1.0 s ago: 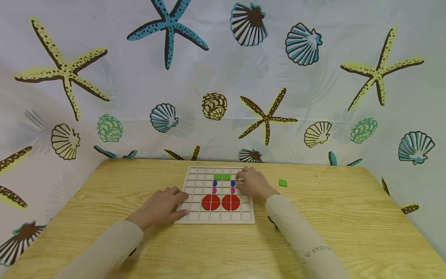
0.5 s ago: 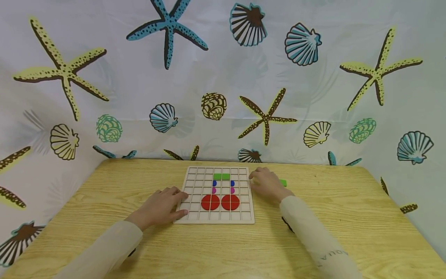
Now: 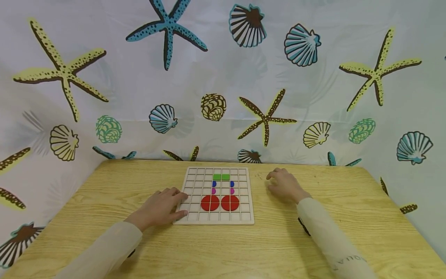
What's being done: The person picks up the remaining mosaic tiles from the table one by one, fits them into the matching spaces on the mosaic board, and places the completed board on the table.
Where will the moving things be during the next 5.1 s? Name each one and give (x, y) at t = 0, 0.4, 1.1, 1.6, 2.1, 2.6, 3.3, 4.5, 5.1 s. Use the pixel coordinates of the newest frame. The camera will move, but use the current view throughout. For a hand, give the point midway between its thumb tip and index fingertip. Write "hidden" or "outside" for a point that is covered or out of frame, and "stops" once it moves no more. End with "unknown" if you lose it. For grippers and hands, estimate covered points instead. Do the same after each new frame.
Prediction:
green square mosaic tile: (282, 183) (282, 183) (282, 183) (283, 183) (282, 183) (273, 181) (253, 180) (234, 176) (234, 177)
right hand: (251, 178) (260, 179) (263, 179) (264, 180) (263, 179) (256, 178) (237, 177) (221, 173) (221, 174)

